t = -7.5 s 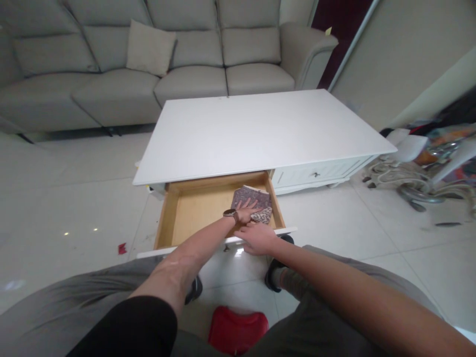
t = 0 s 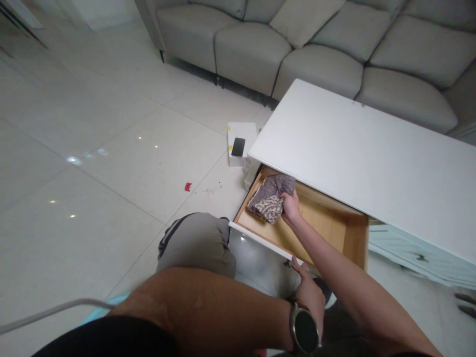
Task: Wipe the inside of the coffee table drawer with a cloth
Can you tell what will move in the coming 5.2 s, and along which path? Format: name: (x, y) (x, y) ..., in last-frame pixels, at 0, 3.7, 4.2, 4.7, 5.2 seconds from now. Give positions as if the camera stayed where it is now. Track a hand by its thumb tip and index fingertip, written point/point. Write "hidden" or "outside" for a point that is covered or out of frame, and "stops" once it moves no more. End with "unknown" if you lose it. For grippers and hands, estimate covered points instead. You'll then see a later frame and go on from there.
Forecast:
purple-gray patterned cloth: (271, 197) (276, 196) (335, 223) (350, 229) (345, 232)
left hand: (317, 297)/(314, 290) (306, 290)/(308, 288) (302, 289)/(298, 285) stops
right hand: (280, 196)/(281, 181) (272, 207)/(266, 193) (332, 224)/(325, 223) (345, 238)/(337, 234) (347, 242)/(338, 229)

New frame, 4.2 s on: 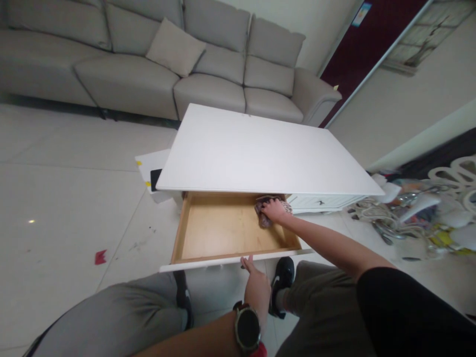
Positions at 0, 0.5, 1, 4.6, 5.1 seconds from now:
purple-gray patterned cloth: (268, 209) (279, 208) (275, 213) (233, 213) (228, 214)
right hand: (266, 212)/(262, 213) (279, 217)/(274, 217) (279, 220)/(271, 213) (228, 230)/(222, 212) (225, 233)/(218, 214)

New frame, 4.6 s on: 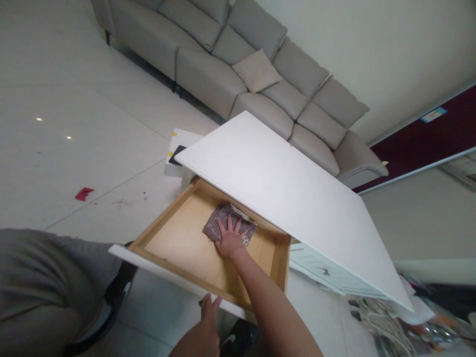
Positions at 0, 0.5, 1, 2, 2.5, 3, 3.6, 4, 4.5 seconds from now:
purple-gray patterned cloth: (229, 226) (225, 224) (226, 224) (232, 255) (258, 244) (203, 212) (282, 240) (277, 280) (294, 275)
right hand: (214, 242)/(219, 218) (210, 243)/(214, 218) (207, 241)/(211, 217) (217, 275)/(219, 247) (247, 259)/(247, 237) (195, 219)/(187, 212) (268, 243)/(260, 240) (263, 286)/(262, 276) (294, 284)/(284, 265)

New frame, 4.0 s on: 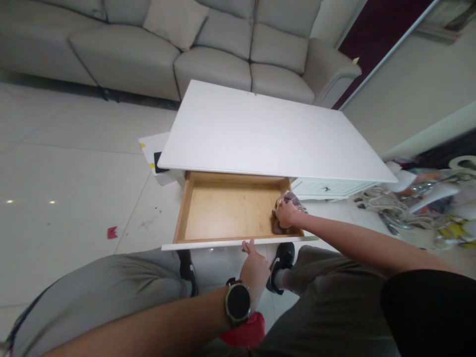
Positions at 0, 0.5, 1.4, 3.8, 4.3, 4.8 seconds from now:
purple-gray patterned cloth: (287, 212) (298, 203) (294, 202) hidden (277, 229) (269, 196)
left hand: (257, 265)/(254, 271) (256, 267)/(253, 270) (254, 271)/(254, 269) (258, 296)/(259, 300) (261, 302)/(262, 306) (260, 290)/(261, 294)
right hand: (279, 220)/(276, 215) (300, 209)/(289, 201) (297, 207)/(287, 200) unknown

